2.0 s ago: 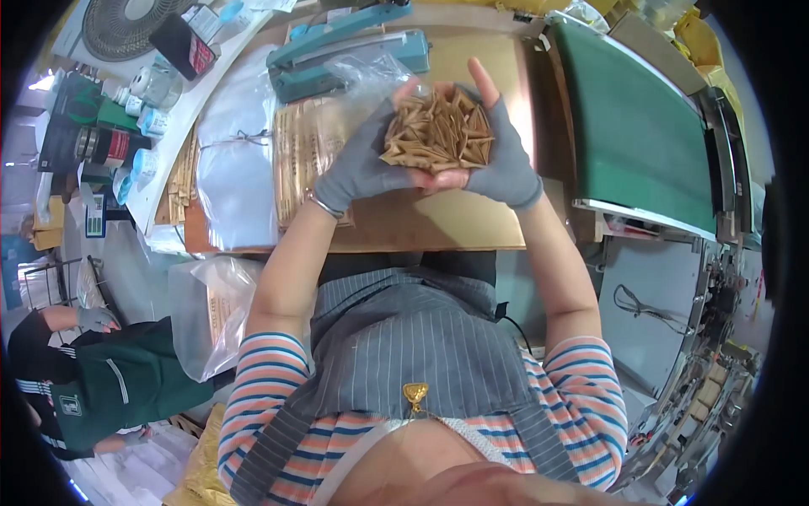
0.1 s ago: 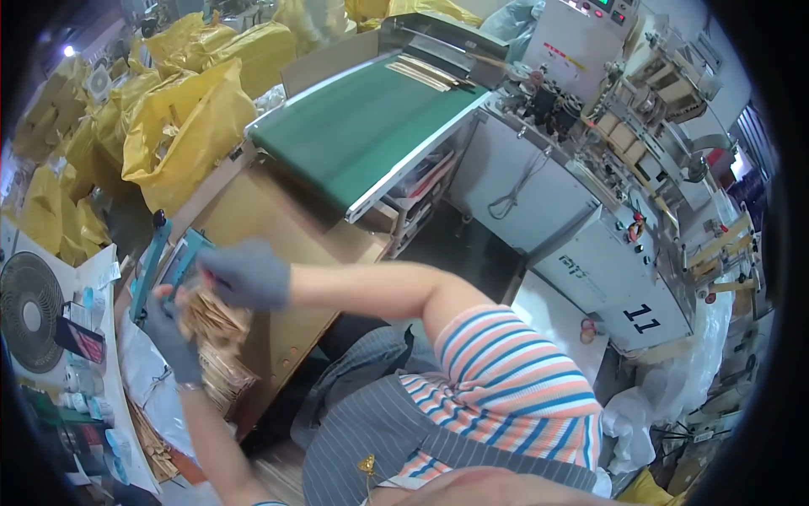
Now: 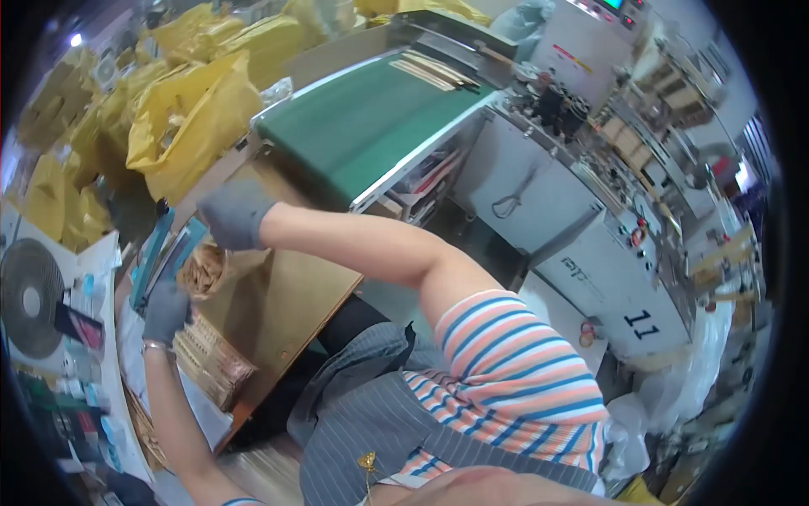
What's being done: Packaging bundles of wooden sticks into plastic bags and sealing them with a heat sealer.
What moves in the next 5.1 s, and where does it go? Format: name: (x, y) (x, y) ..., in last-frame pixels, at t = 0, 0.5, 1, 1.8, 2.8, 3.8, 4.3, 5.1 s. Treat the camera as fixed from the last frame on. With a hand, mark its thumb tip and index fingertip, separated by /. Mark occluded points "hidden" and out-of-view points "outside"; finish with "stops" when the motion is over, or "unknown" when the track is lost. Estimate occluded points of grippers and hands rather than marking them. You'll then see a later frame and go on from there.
bundle of paper-wrapped wooden sticks: (202, 269) (221, 261) (212, 301) (220, 287) (202, 416) (234, 491) hidden hidden
clear plastic bag: (202, 263) (217, 252) (206, 292) (216, 283) (190, 413) (232, 489) hidden hidden
sealed pack of wooden sticks: (212, 358) (212, 358) (212, 358) (212, 358) (237, 412) hidden hidden hidden
clear plastic bag: hidden hidden hidden hidden hidden hidden (194, 377) (188, 329)
left hand: (186, 285)/(185, 285) (172, 258)/(180, 260) (195, 287)/(185, 277) (195, 270)/(196, 271) (210, 454)/(200, 448) (258, 468)/(254, 469) (180, 378)/(194, 378) (206, 303)/(201, 290)
right hand: (224, 220)/(221, 213) (225, 184)/(228, 174) (166, 223)/(176, 216) (185, 202)/(194, 196) (204, 405)/(191, 398) (223, 435)/(203, 430) (269, 331)/(264, 324) (285, 191)/(302, 169)

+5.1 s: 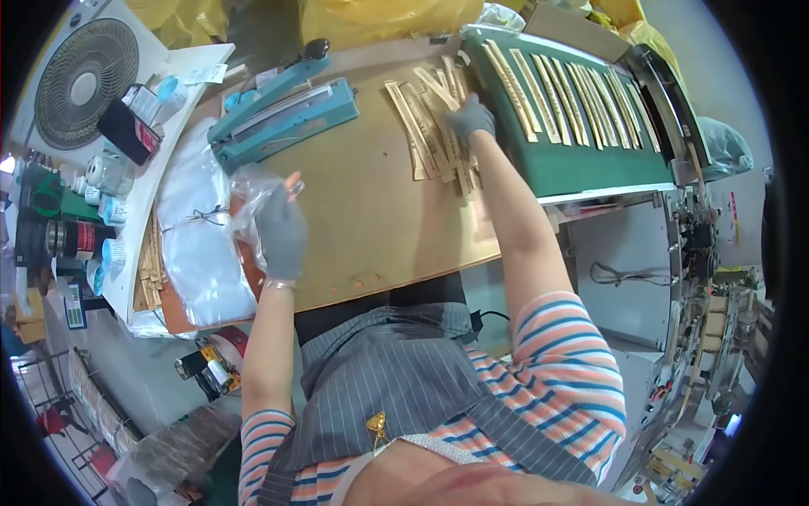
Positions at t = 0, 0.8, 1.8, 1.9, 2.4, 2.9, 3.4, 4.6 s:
bundle of paper-wrapped wooden sticks: (432, 126) (432, 141) (415, 142) (413, 140) (404, 149) (350, 156) (363, 317) (322, 192)
clear plastic bag: (257, 209) (334, 166) (322, 168) (316, 171) (327, 164) (257, 142) (327, 263) (328, 193)
left hand: (295, 191)/(295, 173) (428, 160)/(392, 131) (410, 160)/(371, 135) (409, 159)/(370, 135) (377, 120)/(386, 127) (364, 207)/(323, 133) (325, 269)/(370, 244) (274, 170)/(267, 178)
right hand: (439, 116)/(464, 105) (678, 144)/(665, 153) (552, 103)/(551, 79) (513, 100)/(517, 77) (388, 124)/(407, 125) (367, 196)/(359, 114) (331, 243)/(307, 231) (382, 114)/(383, 107)

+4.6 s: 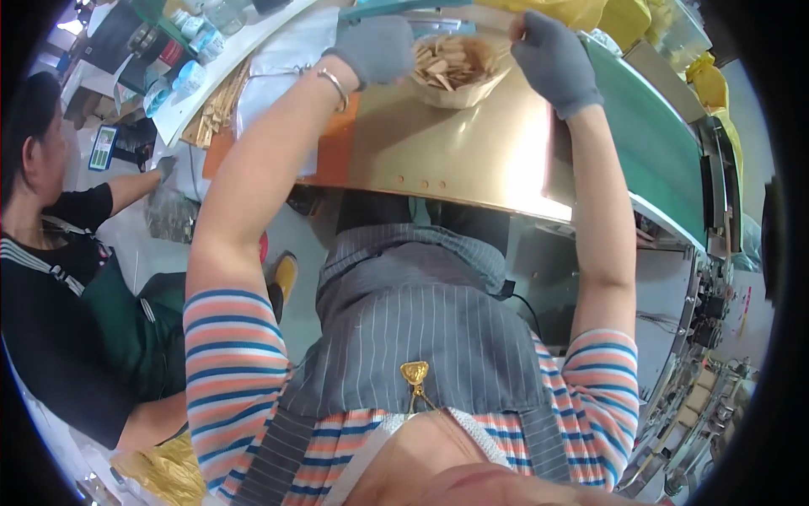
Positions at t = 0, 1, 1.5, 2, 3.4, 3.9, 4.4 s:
teal heat sealer: (423, 19) (423, 19) (404, 21) stops
bundle of paper-wrapped wooden sticks: (453, 67) (423, 91) (416, 77) (414, 76) (370, 104) stops
clear plastic bag: (458, 70) (426, 80) (417, 73) (414, 73) (370, 100) stops
clear plastic bag: hidden hidden hidden hidden (447, 121) (409, 139) (374, 129)
left hand: (410, 42)/(397, 49) (431, 76)/(426, 67) (408, 54)/(406, 56) (405, 54)/(403, 57) (362, 101)/(378, 107) (385, 96)/(393, 118) (322, 111)/(334, 110)
right hand: (517, 40)/(518, 38) (455, 6)/(463, 13) (458, 3)/(467, 6) (466, 12)/(475, 13) (454, 104)/(453, 96) (424, 106)/(446, 119) (412, 121)/(417, 114)

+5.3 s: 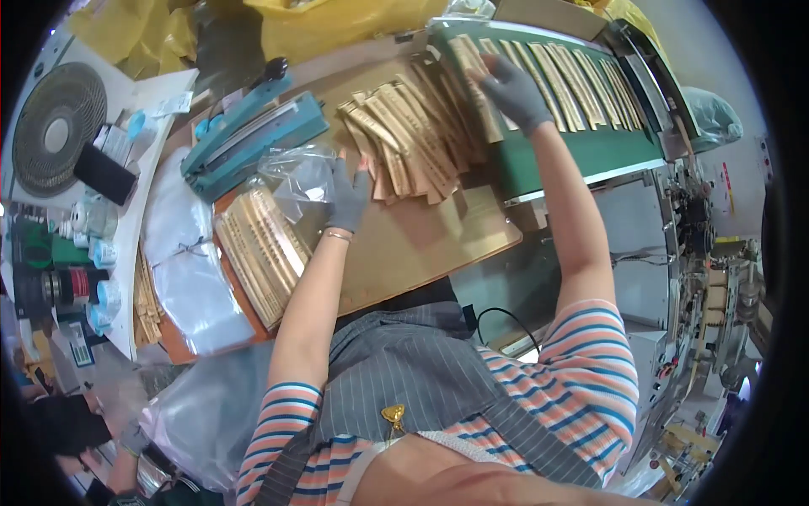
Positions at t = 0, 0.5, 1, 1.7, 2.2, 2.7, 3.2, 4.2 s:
bundle of paper-wrapped wooden sticks: (402, 139) (402, 139) (402, 139) (402, 139) (421, 127) (369, 161) (330, 185) (372, 359)
clear plastic bag: (298, 180) (295, 180) (293, 177) (310, 175) (315, 165) (304, 180) (250, 171) (306, 270)
left hand: (362, 162)/(340, 152) (351, 169)/(334, 157) (349, 168)/(333, 159) (373, 175)/(353, 157) (377, 152)/(357, 141) (359, 125)/(361, 139) (352, 226)/(307, 152) (338, 297)/(334, 279)
right hand: (469, 78)/(483, 62) (577, 110)/(604, 111) (573, 121)/(603, 123) (598, 100)/(626, 106) (481, 110)/(483, 90) (360, 140)/(373, 138) (349, 212)/(336, 120) (326, 263)/(294, 227)

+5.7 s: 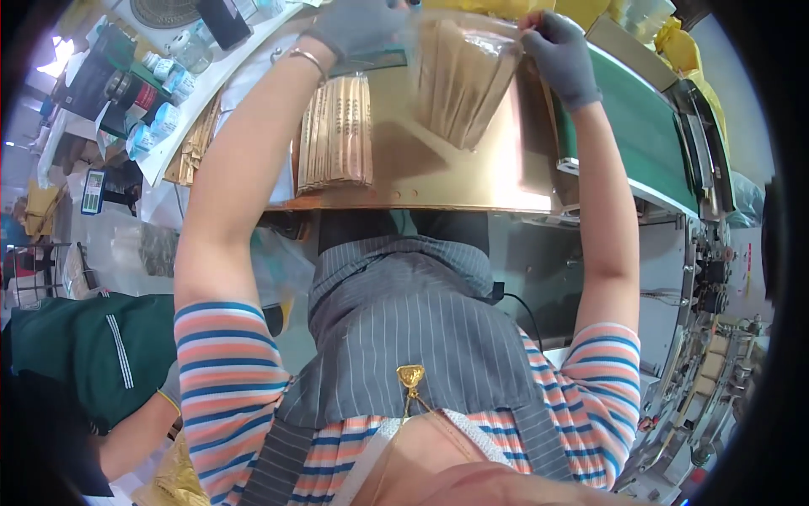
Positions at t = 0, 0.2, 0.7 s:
bundle of paper-wrapped wooden sticks: (461, 86) (460, 94) (387, 113)
clear plastic bag: (464, 73) (464, 80) (385, 93)
left hand: (409, 13)/(400, 24) (428, 33)/(428, 42) (388, 80)/(387, 68)
right hand: (516, 40)/(513, 38) (525, 34)/(528, 30) (404, 10)/(418, 11)

